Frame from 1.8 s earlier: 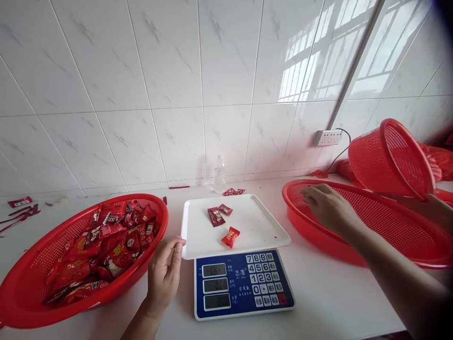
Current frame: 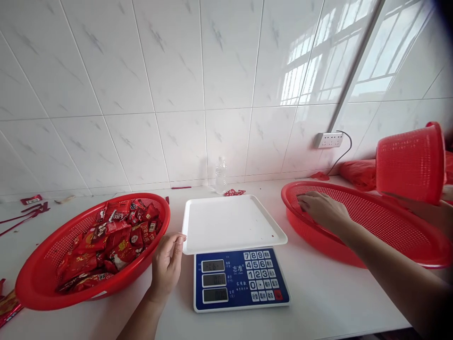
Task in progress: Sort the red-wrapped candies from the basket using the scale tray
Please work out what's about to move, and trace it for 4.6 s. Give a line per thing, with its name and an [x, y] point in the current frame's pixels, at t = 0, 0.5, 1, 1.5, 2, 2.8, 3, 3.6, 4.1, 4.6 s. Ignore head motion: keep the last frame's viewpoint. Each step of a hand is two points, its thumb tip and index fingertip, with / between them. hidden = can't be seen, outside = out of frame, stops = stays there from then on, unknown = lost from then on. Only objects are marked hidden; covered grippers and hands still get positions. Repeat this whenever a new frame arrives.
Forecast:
bunch of small red candies: [303, 203] hidden hidden hidden [339, 215] [339, 215] [339, 215] hidden hidden hidden
large red packet with yellow lettering: hidden hidden hidden [125, 238] [199, 205] [226, 225] [229, 226] [240, 206] [252, 224] [241, 226]
large red packet with yellow lettering: hidden hidden hidden hidden [193, 222] [214, 223] [216, 223] [221, 221] [228, 219] [228, 219]
left hand: [179, 240]/[185, 240] [180, 240]/[186, 236] [128, 250]/[125, 246] [141, 230]/[139, 228] [201, 208]/[199, 208] [216, 219]/[213, 208] [237, 229]/[229, 212] [245, 202]/[250, 206] [256, 212]/[253, 215] [245, 227]/[235, 210]
right hand: [298, 195]/[294, 199] [257, 227]/[255, 220] [253, 226]/[249, 220] [276, 213]/[272, 209] [268, 219]/[263, 217] [264, 222]/[255, 220] [263, 223]/[254, 221] [265, 219]/[260, 207] [265, 220]/[259, 210] [256, 225]/[250, 223]

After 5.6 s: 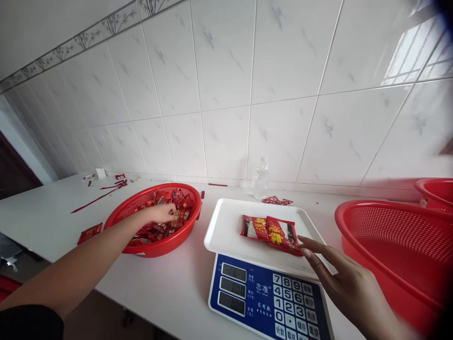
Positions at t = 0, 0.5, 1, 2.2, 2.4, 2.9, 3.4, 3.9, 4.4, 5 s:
small red candy with cartoon print: hidden hidden hidden [189, 200] [225, 223] [256, 254] [256, 254] [256, 254] [250, 250] [245, 248]
dark red candy with white emblem: hidden hidden hidden [192, 195] [226, 200] [283, 236] [274, 254] [281, 247] [284, 242] [282, 243]
dark red wafer packet: hidden hidden hidden [193, 195] [228, 200] [275, 228] [247, 216] [263, 238] [263, 245] [271, 249]
left hand: [180, 221]/[179, 215] [169, 239]/[173, 228] [169, 238]/[171, 237] [202, 207]/[198, 198] [237, 215]/[232, 201] [285, 250]/[291, 228] [256, 220]/[253, 218] [267, 245]/[264, 225] [262, 252]/[270, 241] [248, 254]/[250, 253]
right hand: [304, 253]/[297, 246] [301, 252]/[296, 244] [300, 251]/[296, 244] [301, 249]/[295, 243] [304, 248]/[295, 242] [301, 252]/[291, 232] [277, 274]/[272, 243] [289, 255]/[283, 248] [300, 248]/[295, 253] [298, 249]/[293, 252]

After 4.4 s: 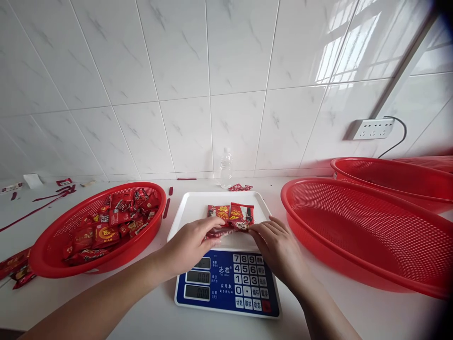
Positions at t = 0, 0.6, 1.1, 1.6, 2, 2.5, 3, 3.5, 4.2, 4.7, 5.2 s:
small red candy with cartoon print: [206, 241] [205, 239] [216, 257] [219, 257] [215, 244] [213, 233] [211, 225] stops
small bright red candy: hidden hidden hidden hidden hidden hidden hidden hidden [205, 214] [225, 222] [225, 222]
orange-red candy with gold print: hidden hidden hidden hidden hidden hidden hidden hidden [196, 199] [214, 198] [205, 219]
left hand: [220, 239]/[227, 227] [209, 244]/[211, 242] [217, 232]/[218, 237] [218, 232]/[216, 244] [227, 233]/[227, 211] [244, 235]/[237, 208] [134, 238]/[130, 233] [134, 243]/[130, 240] [206, 210]/[202, 207] [214, 199]/[213, 207] [206, 222]/[209, 208]
right hand: [252, 228]/[249, 233] [250, 230]/[247, 233] [255, 227]/[253, 230] [251, 230]/[252, 236] [250, 231]/[251, 237] [249, 232]/[243, 227] [253, 230]/[250, 225] [250, 231]/[249, 226] [257, 226]/[252, 224] stops

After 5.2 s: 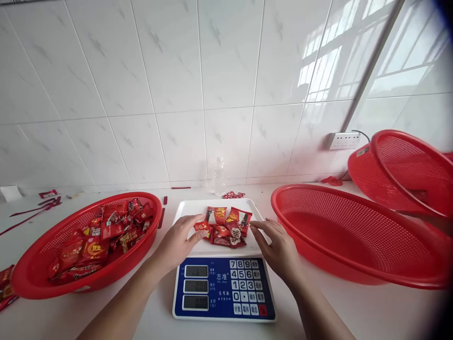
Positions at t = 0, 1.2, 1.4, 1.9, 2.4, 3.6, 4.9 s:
large red packet with yellow lettering: [239, 220] [295, 199] hidden hidden hidden hidden hidden
large red packet with yellow lettering: [217, 215] [217, 215] [217, 215] [217, 215] [217, 215] [222, 203] [308, 234]
dark red candy with white emblem: [236, 232] [236, 232] [236, 232] [256, 216] [324, 246] stops
orange-red candy with gold print: [202, 227] [191, 227] stops
left hand: [204, 229]/[205, 215] [158, 231]/[168, 229] [158, 232]/[169, 229] [158, 230]/[169, 227] [160, 229]/[170, 229] stops
right hand: [253, 229]/[246, 226] [300, 192]/[294, 186] [264, 213]/[260, 203] [259, 217]/[249, 207] [226, 226]/[222, 222] [223, 209]/[225, 205] [194, 232]/[196, 229]

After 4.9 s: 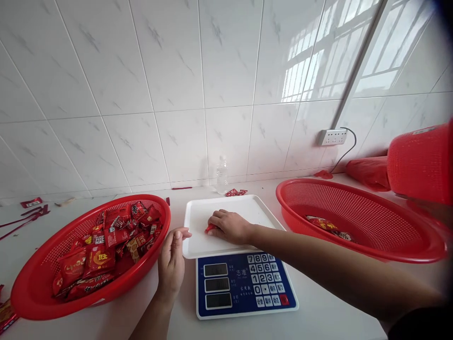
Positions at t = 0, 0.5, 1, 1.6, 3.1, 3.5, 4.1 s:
orange-red candy with gold print: [210, 228] [276, 189] hidden hidden hidden hidden hidden
red and gold snack packet: hidden hidden hidden hidden hidden [147, 220] [229, 228]
red wafer packet with dotted ends: hidden hidden hidden hidden hidden [131, 217] [216, 218]
left hand: [178, 230]/[188, 232] [179, 232]/[189, 233] [182, 233]/[192, 235] [100, 248]/[96, 248] unknown
right hand: [208, 232]/[208, 229] [274, 190]/[275, 193] unknown

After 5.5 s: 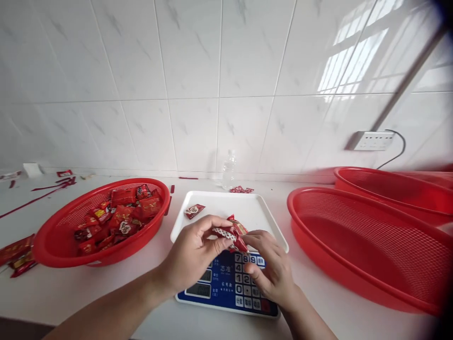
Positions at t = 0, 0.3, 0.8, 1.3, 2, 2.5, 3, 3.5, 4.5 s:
red wafer packet with dotted ends: [228, 236] [244, 246] [244, 252] [246, 248] [246, 252] [246, 257] [254, 266] [249, 262] [241, 257]
left hand: [232, 238]/[233, 229] [243, 238]/[244, 242] [232, 231]/[231, 250] [236, 239]/[237, 239] [231, 255]/[249, 267] [242, 271]/[243, 239] [247, 279]/[249, 246] [252, 280]/[246, 237] [248, 275]/[237, 226]
right hand: [247, 263]/[239, 244] [257, 252]/[250, 265] [262, 258]/[255, 283] [260, 256]/[249, 271] [276, 253]/[247, 234] [258, 248]/[263, 271] [271, 262]/[270, 283] [265, 267]/[269, 292] [259, 263]/[262, 287]

